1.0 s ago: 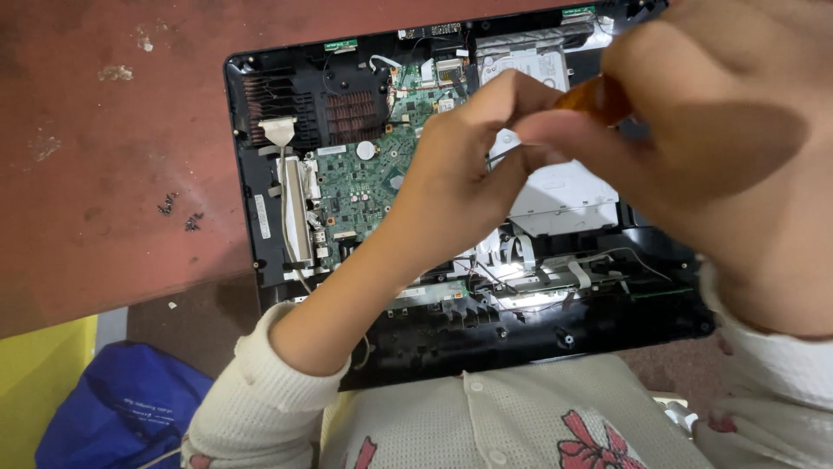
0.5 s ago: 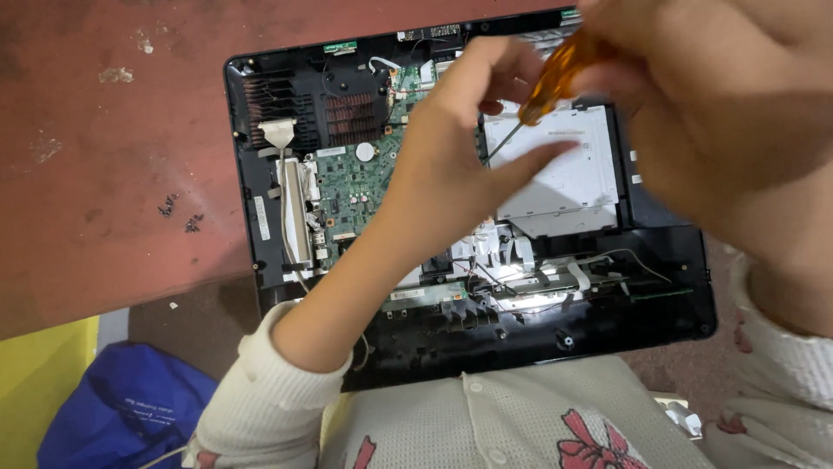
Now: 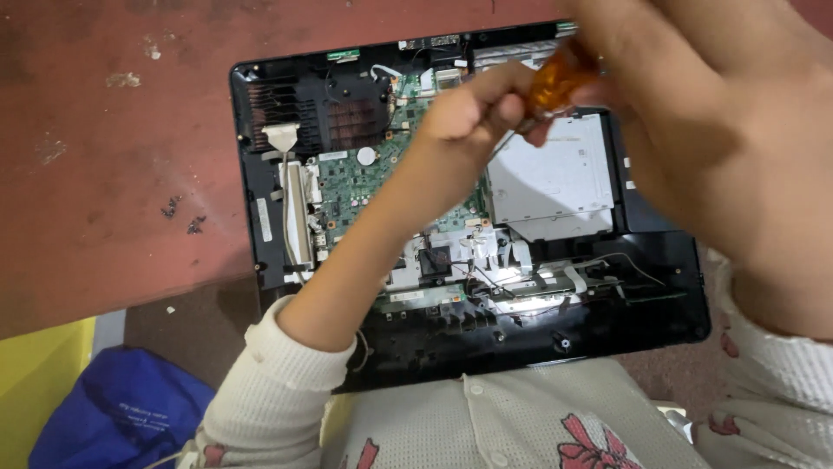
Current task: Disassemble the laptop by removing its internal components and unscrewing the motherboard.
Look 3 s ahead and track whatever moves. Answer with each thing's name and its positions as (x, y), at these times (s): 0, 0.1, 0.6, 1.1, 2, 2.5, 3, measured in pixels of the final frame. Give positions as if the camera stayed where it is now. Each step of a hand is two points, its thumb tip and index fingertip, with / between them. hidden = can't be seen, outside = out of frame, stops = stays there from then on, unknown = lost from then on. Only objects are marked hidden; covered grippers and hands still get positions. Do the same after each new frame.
orange-handled screwdriver: (540, 104) (548, 103) (563, 101) (535, 106) (540, 117) (533, 110) (551, 101)
left hand: (515, 93)/(546, 109) (521, 101)/(562, 111) (549, 136)/(549, 158) (531, 83)/(544, 108) (524, 121)/(548, 117) (524, 129)/(555, 128) (537, 134)/(532, 97)
right hand: (599, 63)/outside (611, 41)/(557, 29) (486, 109)/(598, 105) (530, 111)/(591, 45) (528, 78)/(586, 98) (525, 107)/(509, 66) (527, 115)/(568, 44)

